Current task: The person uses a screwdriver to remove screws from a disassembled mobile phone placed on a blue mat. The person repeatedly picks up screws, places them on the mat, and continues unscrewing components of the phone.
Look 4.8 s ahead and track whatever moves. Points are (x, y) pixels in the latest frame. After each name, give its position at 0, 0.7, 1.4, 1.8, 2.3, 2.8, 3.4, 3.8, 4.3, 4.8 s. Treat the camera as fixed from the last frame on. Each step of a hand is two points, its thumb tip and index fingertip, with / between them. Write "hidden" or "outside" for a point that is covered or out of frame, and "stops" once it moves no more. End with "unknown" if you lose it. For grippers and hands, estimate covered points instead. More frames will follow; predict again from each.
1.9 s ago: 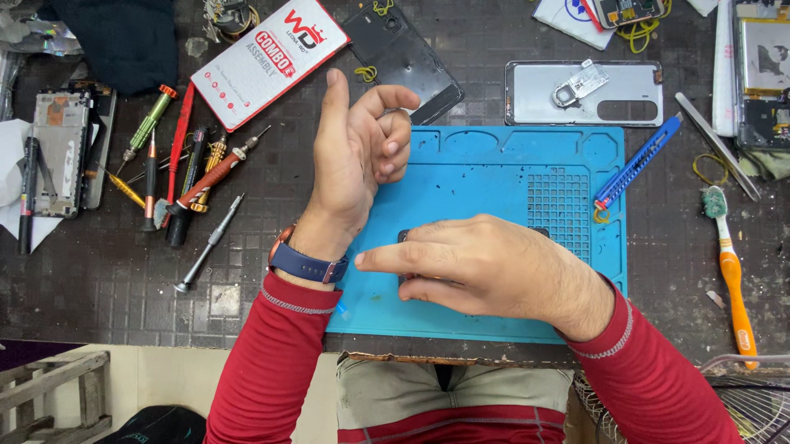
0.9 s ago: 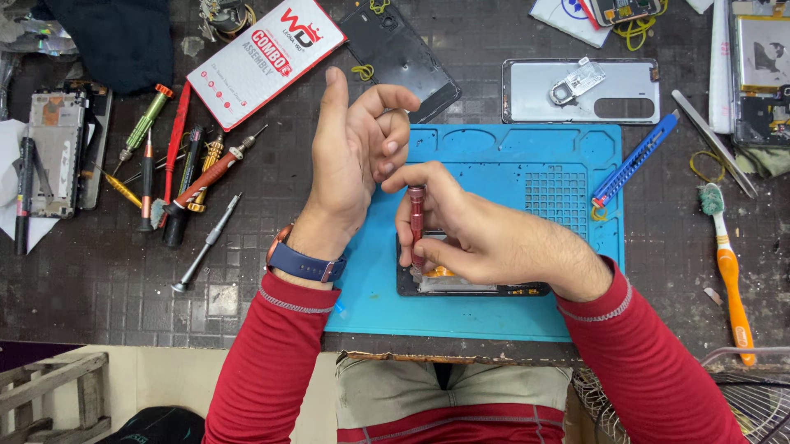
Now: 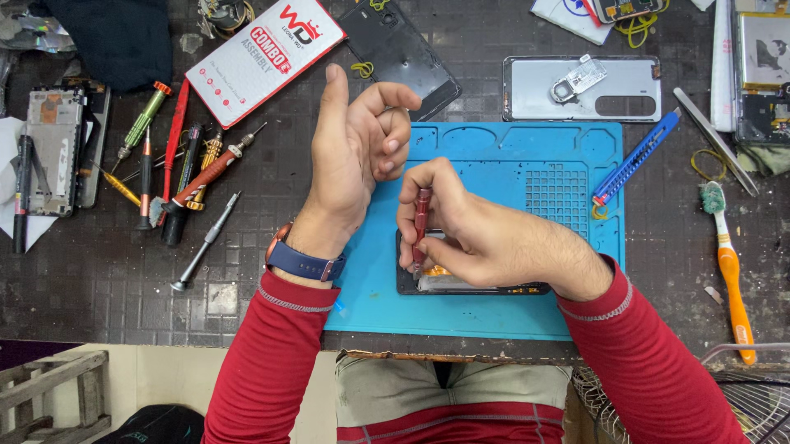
red metal precision screwdriver: (421, 224) (412, 230) (412, 301) (412, 298) (426, 222) (448, 206) (439, 223) stops
right hand: (427, 243)/(408, 206) (413, 261)/(385, 203) (415, 313)/(384, 303) (413, 311)/(388, 302) (410, 246)/(411, 205) (438, 210)/(453, 173) (425, 241)/(439, 197) stops

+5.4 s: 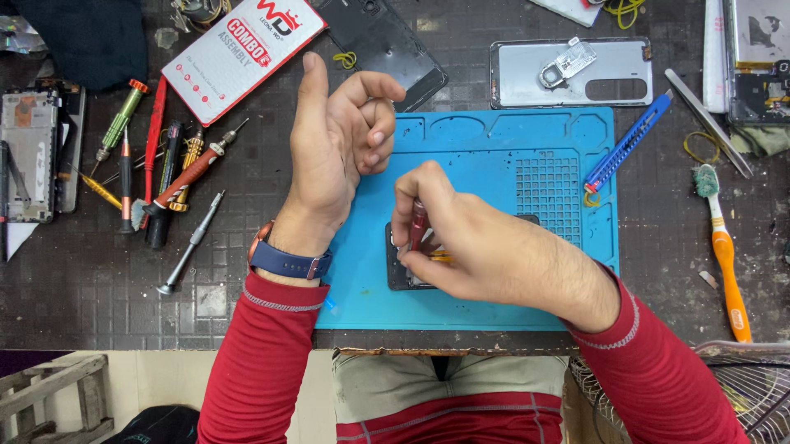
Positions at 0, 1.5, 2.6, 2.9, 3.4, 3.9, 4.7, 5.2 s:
red metal precision screwdriver: (417, 227) hidden hidden hidden hidden (394, 288) (399, 274) (439, 225)
right hand: (405, 257)/(411, 210) (406, 305)/(348, 302) (416, 292)/(340, 279) (392, 314)/(367, 294) (410, 323)/(350, 320) (410, 300)/(399, 286) (405, 297)/(403, 275) (437, 239)/(471, 194)

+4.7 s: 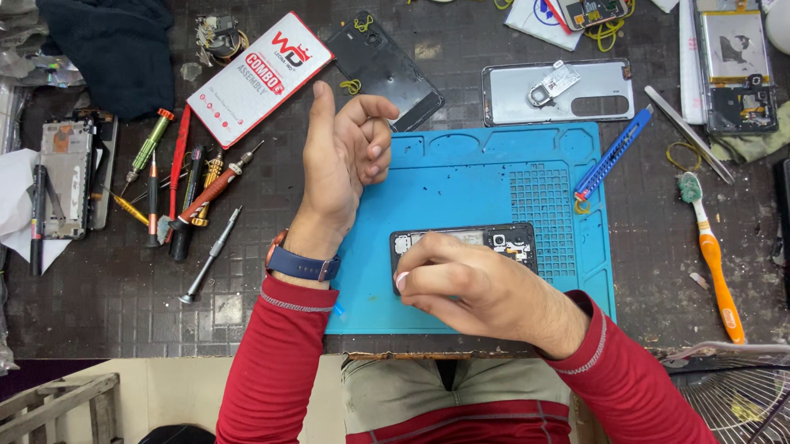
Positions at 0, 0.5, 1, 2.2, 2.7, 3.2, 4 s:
red metal precision screwdriver: (402, 280) (438, 233) (528, 165) (532, 172) (537, 181) (524, 207) (421, 240)
left hand: (310, 84)/(392, 119) (320, 85)/(396, 119) (445, 167)/(455, 196) (453, 180)/(451, 216) (452, 177)/(456, 215) (454, 177)/(451, 218) (362, 101)/(431, 141)
right hand: (409, 303)/(407, 279) (437, 246)/(466, 203) (522, 165)/(591, 116) (495, 182)/(593, 136) (503, 183)/(595, 158) (490, 204)/(564, 189) (413, 262)/(431, 222)

